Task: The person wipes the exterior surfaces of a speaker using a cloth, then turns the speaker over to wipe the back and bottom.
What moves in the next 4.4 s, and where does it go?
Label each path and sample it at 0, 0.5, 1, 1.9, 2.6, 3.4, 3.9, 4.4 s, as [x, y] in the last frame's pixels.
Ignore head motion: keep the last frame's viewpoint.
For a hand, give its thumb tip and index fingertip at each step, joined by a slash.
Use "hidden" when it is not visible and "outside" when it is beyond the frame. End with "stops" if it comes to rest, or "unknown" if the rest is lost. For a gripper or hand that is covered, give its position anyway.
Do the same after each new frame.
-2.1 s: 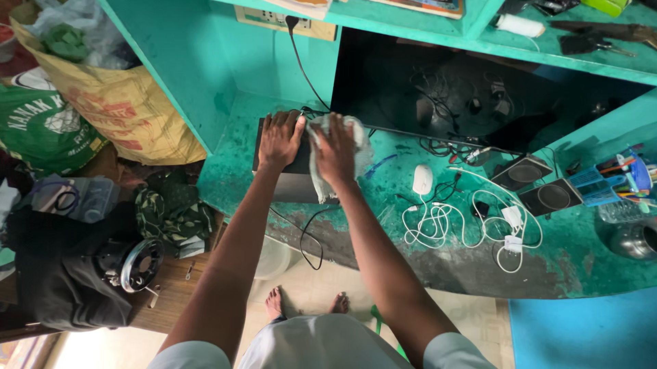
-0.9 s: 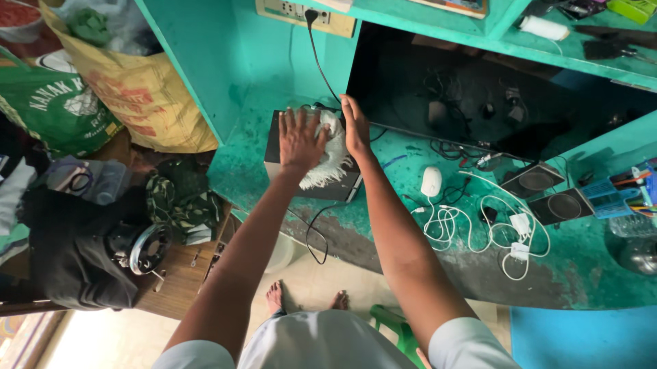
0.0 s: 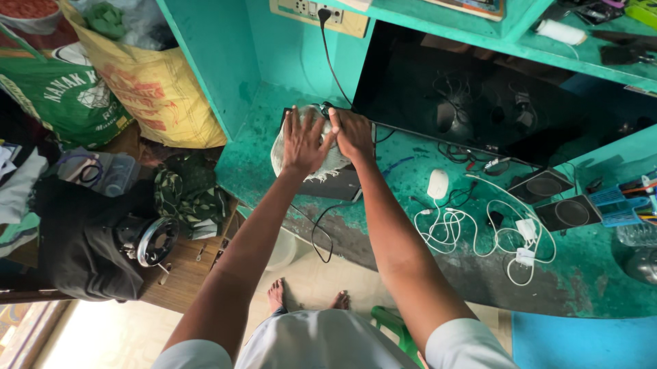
left hand: [332, 133]/[321, 118] [316, 127]/[312, 109] [319, 130]/[316, 113] [324, 129]/[314, 105] [305, 127]/[303, 106] [311, 124]/[303, 102] [322, 127]/[312, 105] [309, 131]/[304, 105]
right hand: [334, 111]/[334, 117] [330, 116]/[335, 122] [323, 124]/[330, 110] [331, 116]/[334, 118] [329, 116]/[332, 119] [327, 117]/[333, 120] [325, 127]/[336, 108] [327, 123]/[336, 108]

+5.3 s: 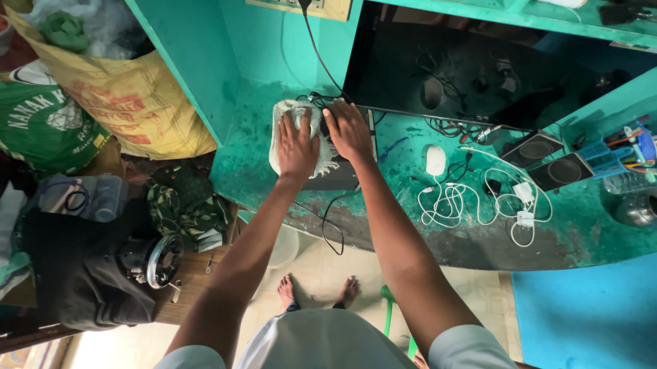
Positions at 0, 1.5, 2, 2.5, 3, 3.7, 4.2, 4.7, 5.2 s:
pale grey fringed cloth: [302, 138] [314, 138] [314, 151] [315, 147] [321, 144] [336, 145] [349, 151] [360, 150] [363, 167]
left hand: [317, 137]/[305, 110] [331, 128]/[322, 98] [305, 109]/[306, 88] [291, 97]/[301, 88] [305, 108]/[305, 92] [318, 120]/[312, 101] stops
right hand: [327, 113]/[331, 105] [331, 113]/[334, 97] [319, 130]/[319, 106] [301, 125]/[313, 104] [322, 126]/[321, 105] [324, 122]/[326, 100] [350, 135]/[353, 117] [367, 120]/[371, 103] [373, 142]/[370, 131]

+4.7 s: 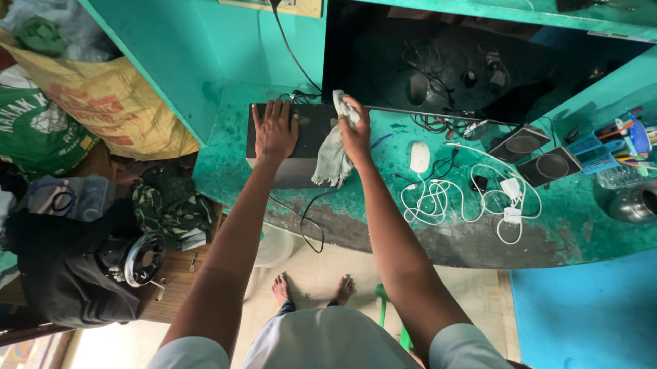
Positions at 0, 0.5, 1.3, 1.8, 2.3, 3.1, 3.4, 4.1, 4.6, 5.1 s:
pale grey fringed cloth: [336, 147] [345, 160] [314, 139] [350, 183] [383, 171] stops
left hand: [293, 117]/[286, 102] [292, 117]/[285, 102] [294, 116]/[287, 101] [293, 117]/[285, 101] [294, 117]/[286, 101] [289, 115]/[280, 102] [289, 114]/[280, 103] [290, 112]/[279, 101] [289, 113]/[280, 102] [278, 106]/[256, 97]
right hand: [341, 116]/[344, 99] [351, 139]/[349, 129] [315, 124]/[310, 103] [368, 157]/[364, 141] [351, 150]/[345, 150] [347, 142]/[334, 144] [348, 137]/[330, 144] [350, 143]/[342, 158] [354, 146]/[347, 165] [351, 150]/[338, 161]

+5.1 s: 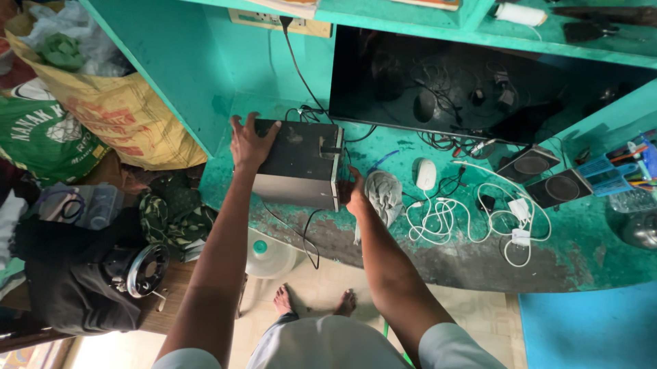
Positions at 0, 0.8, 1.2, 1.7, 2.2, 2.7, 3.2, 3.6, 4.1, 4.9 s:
left hand: [278, 125]/[256, 115] [261, 122]/[245, 123] [250, 127]/[241, 129] [246, 135]/[242, 122] [248, 146]/[248, 144] [241, 151]/[263, 157] [244, 151]/[266, 152] [220, 128]/[245, 126] [267, 120]/[258, 123] [266, 120]/[255, 124]
right hand: [351, 166]/[338, 177] [351, 146]/[350, 163] [352, 140]/[349, 152] [360, 142]/[334, 144] [355, 133]/[345, 134] [330, 135]/[332, 124] [331, 133]/[331, 126] [348, 127]/[336, 131] [331, 130]/[334, 119] [332, 131]/[336, 123]

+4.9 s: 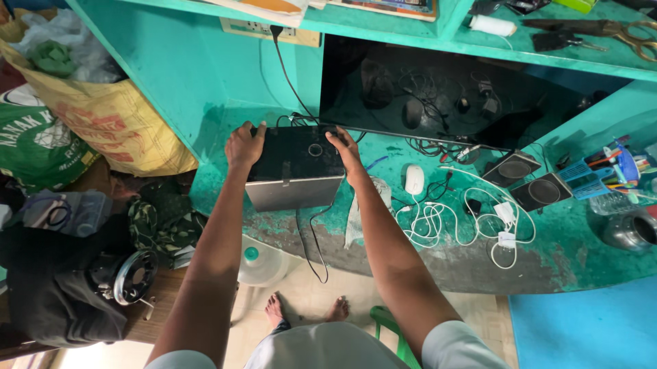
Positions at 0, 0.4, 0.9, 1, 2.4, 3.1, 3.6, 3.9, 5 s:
pale grey fringed cloth: [372, 205] [372, 205] [372, 205] [372, 205] [311, 133] [274, 154] [295, 150] [308, 147] [300, 148]
left hand: [263, 125]/[252, 128] [266, 124]/[258, 125] [283, 135]/[272, 114] [282, 137]/[269, 116] [237, 126]/[245, 125] [224, 124]/[246, 122] [225, 124]/[245, 125] [221, 124]/[245, 124] [231, 124]/[247, 127]
right hand: [328, 136]/[332, 127] [322, 128]/[322, 108] [292, 136]/[308, 115] [304, 133]/[319, 111] [314, 125]/[325, 101] [248, 148]/[244, 126] [284, 144]/[285, 122] [303, 142]/[306, 123] [295, 146]/[297, 125]

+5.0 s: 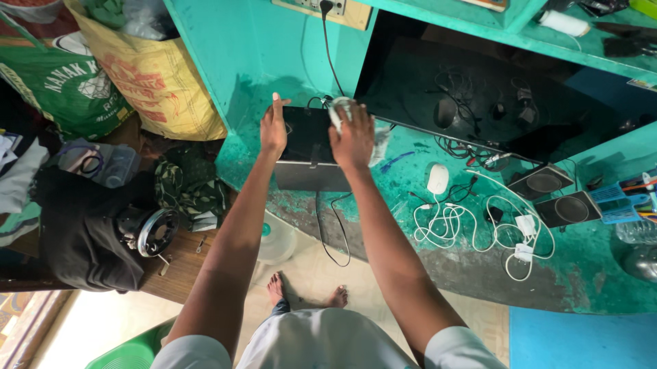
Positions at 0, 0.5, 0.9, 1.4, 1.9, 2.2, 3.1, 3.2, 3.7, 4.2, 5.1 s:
pale grey fringed cloth: [357, 127] [363, 122] [324, 126] [342, 125] [364, 126] [332, 130] [343, 125] [356, 125] [345, 125] [339, 128] [352, 127]
left hand: [274, 96]/[287, 102] [276, 92]/[289, 100] [280, 98]/[286, 102] [274, 96]/[286, 101] [284, 99]/[292, 101] [289, 102]/[286, 97] [288, 107]/[287, 105] [279, 105]/[288, 106] [301, 115]/[299, 97] [307, 109]/[300, 101] [306, 112]/[304, 104]
right hand: [333, 128]/[339, 106] [343, 118]/[350, 96] [294, 132]/[291, 104] [314, 131]/[316, 105] [342, 118]/[345, 97] [295, 126]/[293, 101] [316, 129]/[319, 102] [331, 123]/[335, 99] [315, 121]/[314, 98] [305, 128]/[306, 101] [322, 120]/[326, 96]

